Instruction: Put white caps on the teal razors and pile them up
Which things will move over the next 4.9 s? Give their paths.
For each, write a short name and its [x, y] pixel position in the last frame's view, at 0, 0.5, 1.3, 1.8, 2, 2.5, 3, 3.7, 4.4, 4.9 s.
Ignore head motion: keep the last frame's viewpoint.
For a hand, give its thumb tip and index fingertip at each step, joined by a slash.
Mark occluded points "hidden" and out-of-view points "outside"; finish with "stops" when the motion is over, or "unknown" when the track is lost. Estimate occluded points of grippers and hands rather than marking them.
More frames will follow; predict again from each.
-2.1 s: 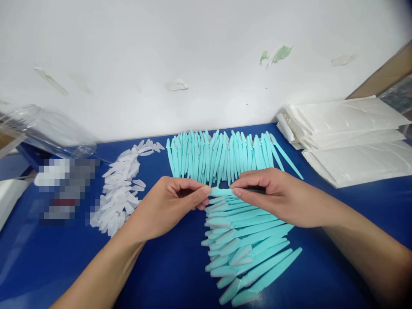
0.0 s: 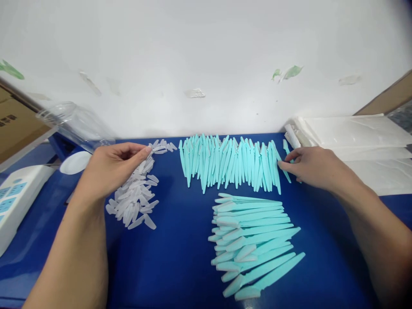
teal razor: [281, 161] [281, 165] [244, 169] [237, 177] [243, 174] [248, 186] [254, 205] hidden hidden hidden
translucent white cap: hidden [155, 179] [197, 165] [211, 173] [203, 169] [225, 187] [231, 209] hidden hidden hidden
teal razor: hidden hidden hidden [255, 158] [255, 158] [255, 158] [255, 158] [262, 160] [250, 181] [249, 185]
translucent white cap: hidden hidden hidden hidden hidden hidden hidden [152, 184] [206, 174] [215, 184]
left hand: [152, 154]/[149, 155] [161, 179]/[157, 181] [192, 162]/[188, 160] [205, 173]/[199, 173] [201, 171]/[195, 172] [219, 190]/[216, 190] [228, 211]/[229, 214] [157, 180]/[153, 178] [205, 172]/[197, 175] [214, 181]/[206, 183]
right hand: [282, 164]/[287, 165] [278, 165]/[284, 170] [255, 177]/[254, 179] [254, 183]/[250, 188] [256, 179]/[253, 186] [249, 194]/[250, 197] [256, 208]/[263, 216] [263, 170]/[270, 176] [246, 189]/[248, 190] [251, 192]/[248, 192]

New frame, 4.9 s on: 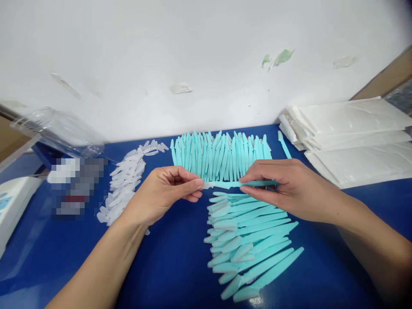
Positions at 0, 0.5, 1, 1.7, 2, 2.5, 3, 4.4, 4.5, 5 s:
teal razor: [241, 184] [240, 183] [244, 187] [244, 197] [245, 199] hidden hidden hidden hidden hidden
translucent white cap: [207, 185] [199, 180] [220, 189] [222, 200] hidden hidden hidden hidden hidden hidden
teal razor: hidden hidden hidden hidden [270, 163] [272, 154] [252, 161] [243, 185] [244, 187] [244, 195]
translucent white cap: hidden hidden hidden hidden hidden hidden [137, 197] [221, 190] [222, 194] [223, 199]
left hand: [205, 181]/[198, 183] [203, 171]/[196, 184] [218, 182]/[213, 192] [218, 200]/[220, 206] [206, 185]/[207, 191] [164, 160]/[164, 163] [144, 197]/[141, 190] [218, 186]/[206, 191] [220, 192]/[209, 194] [219, 199]/[223, 203]
right hand: [245, 191]/[242, 190] [246, 192]/[242, 189] [242, 195]/[238, 191] [242, 197]/[244, 204] [264, 161]/[271, 168] [273, 161]/[275, 164] [259, 175]/[262, 174] [243, 187]/[250, 191] [243, 188]/[251, 192] [244, 193]/[244, 200]

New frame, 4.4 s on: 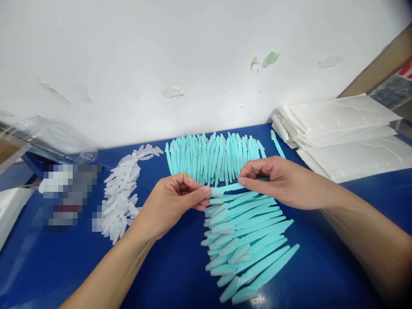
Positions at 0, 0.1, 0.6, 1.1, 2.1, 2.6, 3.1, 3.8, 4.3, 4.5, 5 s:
teal razor: [237, 186] [238, 189] [239, 196] hidden hidden hidden hidden hidden hidden hidden hidden
translucent white cap: [216, 192] [217, 196] [219, 201] hidden hidden hidden hidden hidden hidden hidden hidden
teal razor: hidden hidden [263, 154] [263, 154] [262, 163] [249, 154] [253, 152] [255, 148] [240, 160] [233, 175] [234, 185]
translucent white cap: hidden hidden hidden hidden hidden hidden hidden [139, 212] [150, 197] [187, 166] [209, 186]
left hand: [212, 189]/[201, 194] [214, 194]/[204, 196] [215, 201]/[218, 205] [190, 179]/[189, 182] [216, 176]/[224, 158] [234, 168]/[242, 152] [208, 192]/[210, 153] [144, 215]/[148, 213] [156, 201]/[159, 199] [186, 171]/[189, 167] [203, 184]/[205, 187]
right hand: [237, 188]/[245, 191] [237, 190]/[246, 193] [239, 193]/[240, 200] [263, 161]/[272, 164] [259, 159]/[262, 164] [247, 153]/[249, 157] [250, 151]/[255, 156] [254, 149]/[257, 153] [245, 167]/[251, 170] [238, 179]/[245, 181] [238, 190]/[244, 193]

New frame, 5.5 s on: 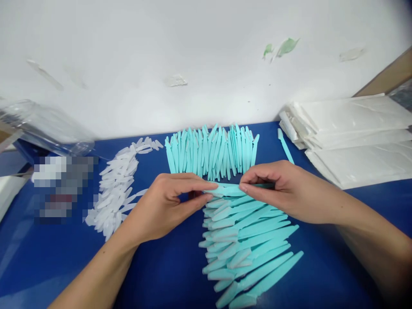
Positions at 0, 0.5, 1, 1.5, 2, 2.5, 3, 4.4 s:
teal razor: [254, 151] [254, 151] [254, 151] [254, 151] [264, 155] [284, 148] [248, 197] [244, 198]
translucent white cap: hidden hidden hidden hidden hidden [146, 192] [161, 184] [221, 202]
left hand: [212, 196]/[222, 189] [205, 182]/[204, 183] [218, 198]/[221, 200] [219, 193]/[226, 188] [216, 195]/[227, 191] [150, 194]/[152, 187] [164, 189]/[166, 189] [221, 203]/[222, 211]
right hand: [241, 194]/[247, 198] [246, 188]/[254, 195] [237, 193]/[237, 197] [254, 155]/[265, 163] [260, 155]/[265, 159] [274, 153]/[279, 157] [243, 192]/[251, 197] [239, 200]/[242, 207]

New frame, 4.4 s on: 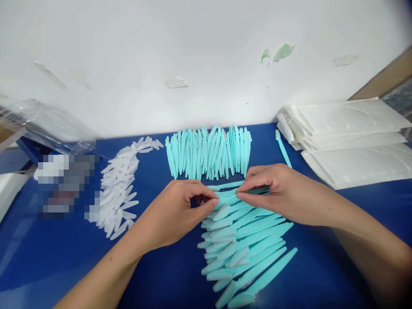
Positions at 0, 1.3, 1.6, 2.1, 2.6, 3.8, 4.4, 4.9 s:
teal razor: hidden [263, 145] [237, 178] [235, 184] [236, 177] [242, 185] [240, 198] hidden
translucent white cap: hidden hidden [130, 196] [163, 183] [201, 175] [219, 185] [218, 203] hidden
left hand: [219, 201]/[220, 209] [149, 178]/[152, 173] [136, 198]/[136, 197] [167, 179]/[167, 176] [198, 172]/[188, 175] [213, 182]/[209, 195] [215, 199]/[202, 210] [197, 185]/[205, 184]
right hand: [236, 198]/[240, 205] [258, 152]/[263, 151] [245, 183]/[251, 186] [242, 189]/[249, 193] [250, 184]/[253, 188] [244, 190]/[249, 196] [239, 188]/[246, 196] [240, 160]/[251, 163]

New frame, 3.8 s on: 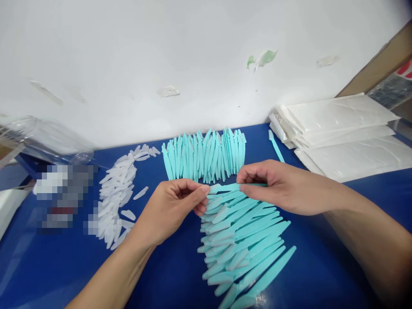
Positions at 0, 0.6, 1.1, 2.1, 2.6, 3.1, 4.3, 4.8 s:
teal razor: [237, 187] [236, 200] hidden hidden hidden hidden hidden hidden
translucent white cap: [214, 189] [215, 206] hidden hidden hidden hidden hidden hidden
teal razor: hidden hidden [241, 157] [260, 151] [237, 181] [232, 190] [236, 196] hidden
translucent white cap: [141, 192] [141, 192] [141, 192] [141, 192] [146, 192] [200, 194] [215, 201] hidden
left hand: [208, 186]/[206, 199] [211, 202]/[200, 214] [194, 190]/[201, 188] [146, 177]/[148, 177] [150, 193]/[146, 195] [195, 197]/[197, 196] [212, 202]/[212, 203] [192, 186]/[187, 194]
right hand: [239, 192]/[244, 197] [235, 190]/[243, 197] [235, 162]/[246, 164] [252, 154]/[261, 151] [240, 189]/[250, 191] [236, 200]/[244, 205] [232, 195]/[239, 202] [240, 172]/[251, 179]

